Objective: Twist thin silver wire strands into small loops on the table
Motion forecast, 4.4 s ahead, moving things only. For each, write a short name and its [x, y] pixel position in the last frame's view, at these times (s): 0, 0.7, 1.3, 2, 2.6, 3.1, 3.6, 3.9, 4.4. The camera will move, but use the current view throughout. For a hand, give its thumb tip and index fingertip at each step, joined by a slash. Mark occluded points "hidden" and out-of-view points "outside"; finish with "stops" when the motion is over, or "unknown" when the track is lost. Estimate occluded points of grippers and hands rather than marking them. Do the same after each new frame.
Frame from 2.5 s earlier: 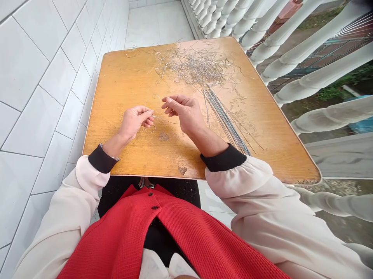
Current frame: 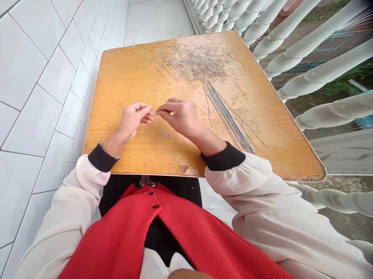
thin silver wire strand: [153, 112] [155, 108] [153, 110] [162, 108] [165, 105] [157, 109] [155, 109] [157, 110] [158, 109]
left hand: [152, 105]/[149, 111] [154, 105]/[152, 110] [152, 103]/[152, 107] [155, 112]/[160, 107] [161, 111]/[162, 111] [151, 88]/[148, 113] [159, 103]/[151, 113] [154, 103]/[152, 108] [152, 104]/[150, 107]
right hand: [158, 112]/[156, 117] [162, 105]/[161, 111] [151, 106]/[158, 110] [158, 99]/[164, 105] [159, 98]/[167, 103] [156, 106]/[162, 110] [158, 112]/[157, 116] [158, 101]/[162, 107] [161, 93]/[162, 96]

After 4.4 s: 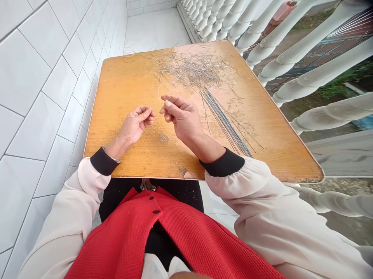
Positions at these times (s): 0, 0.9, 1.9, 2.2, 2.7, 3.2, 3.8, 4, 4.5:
thin silver wire strand: [157, 113] [153, 122] [156, 112] [157, 116] [160, 122] [158, 121] [157, 119] [157, 117] [157, 115]
left hand: [151, 109]/[149, 112] [152, 99]/[151, 111] [157, 109]/[158, 114] [158, 106]/[159, 122] [164, 109]/[163, 127] [157, 102]/[160, 123] [158, 107]/[159, 121] [157, 106]/[158, 120] [159, 106]/[156, 122]
right hand: [158, 99]/[160, 102] [157, 116]/[160, 120] [162, 105]/[161, 114] [161, 110]/[156, 112] [163, 105]/[158, 112] [158, 111]/[154, 117] [159, 111]/[155, 116] [158, 107]/[157, 113] [154, 110]/[157, 117]

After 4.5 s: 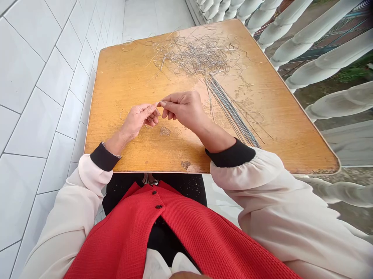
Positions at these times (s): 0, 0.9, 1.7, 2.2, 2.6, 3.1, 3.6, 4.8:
thin silver wire strand: [157, 108] [160, 110] [163, 109] [158, 107] [154, 105] [155, 106] [152, 107] [149, 102]
left hand: [160, 97]/[157, 115] [155, 117]/[156, 119] [160, 111]/[162, 116] [155, 112]/[156, 114] [153, 107]/[152, 110] [159, 102]/[151, 108] [151, 102]/[149, 105] [150, 96]/[149, 103]
right hand: [154, 102]/[158, 109] [164, 97]/[163, 102] [163, 96]/[160, 103] [157, 96]/[159, 103] [153, 102]/[159, 106] [152, 105]/[157, 110] [151, 103]/[156, 110] [152, 102]/[151, 106]

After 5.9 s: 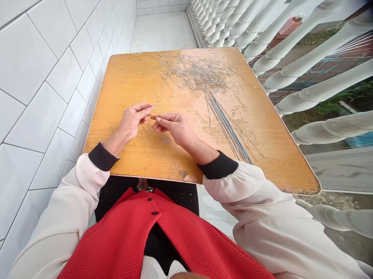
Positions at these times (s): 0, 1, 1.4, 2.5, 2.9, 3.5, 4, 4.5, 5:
thin silver wire strand: [151, 115] [157, 117] [160, 116] [160, 111] [160, 107] [157, 115] [154, 117] [157, 115] [158, 116]
left hand: [153, 108]/[154, 109] [157, 115]/[154, 118] [160, 116]/[157, 118] [163, 105]/[162, 111] [160, 103]/[158, 113] [157, 102]/[155, 111] [151, 112]/[149, 117] [155, 110]/[154, 113] [157, 112]/[155, 116]
right hand: [152, 118]/[149, 119] [156, 111]/[162, 114] [159, 107]/[164, 112] [160, 101]/[163, 114] [159, 102]/[164, 113] [157, 111]/[162, 117] [156, 120]/[154, 125] [154, 116]/[159, 124] [156, 117]/[156, 122]

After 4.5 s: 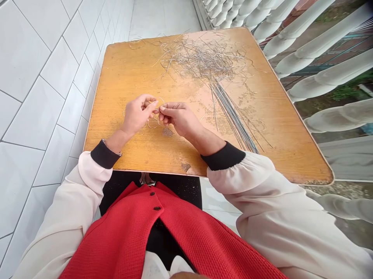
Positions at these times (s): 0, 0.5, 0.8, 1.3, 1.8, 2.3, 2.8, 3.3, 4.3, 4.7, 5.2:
thin silver wire strand: [158, 108] [159, 109] [156, 110] [153, 112] [158, 108] [155, 107] [158, 103] [158, 101] [159, 101] [159, 100] [157, 105]
right hand: [155, 109]/[160, 117] [156, 109]/[156, 115] [155, 109]/[157, 116] [154, 112]/[155, 114] [152, 106]/[154, 115] [156, 110]/[156, 112] [154, 105]/[158, 110] [154, 107]/[156, 111] [156, 104]/[159, 109] [157, 102]/[161, 108] [158, 102]/[160, 106]

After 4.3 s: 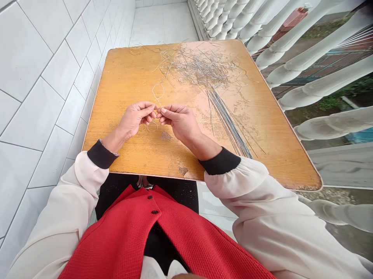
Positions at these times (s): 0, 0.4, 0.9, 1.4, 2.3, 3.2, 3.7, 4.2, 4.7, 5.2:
thin silver wire strand: [158, 105] [159, 104] [156, 109] [161, 113] [162, 110] [161, 108] stops
left hand: [156, 105]/[155, 110] [155, 106]/[157, 108] [155, 109]/[153, 112] [157, 115]/[156, 117] [158, 111]/[156, 113] [157, 114]/[161, 115] [157, 109]/[159, 112] [158, 107]/[159, 114] [161, 105]/[157, 112] [159, 107]/[158, 110]
right hand: [155, 108]/[158, 114] [156, 107]/[160, 112] [157, 106]/[159, 110] [163, 102]/[165, 106] [164, 101]/[165, 104] [163, 101]/[164, 103] [157, 106]/[159, 112] [157, 109]/[158, 112] [158, 108]/[161, 111] [157, 105]/[163, 111]

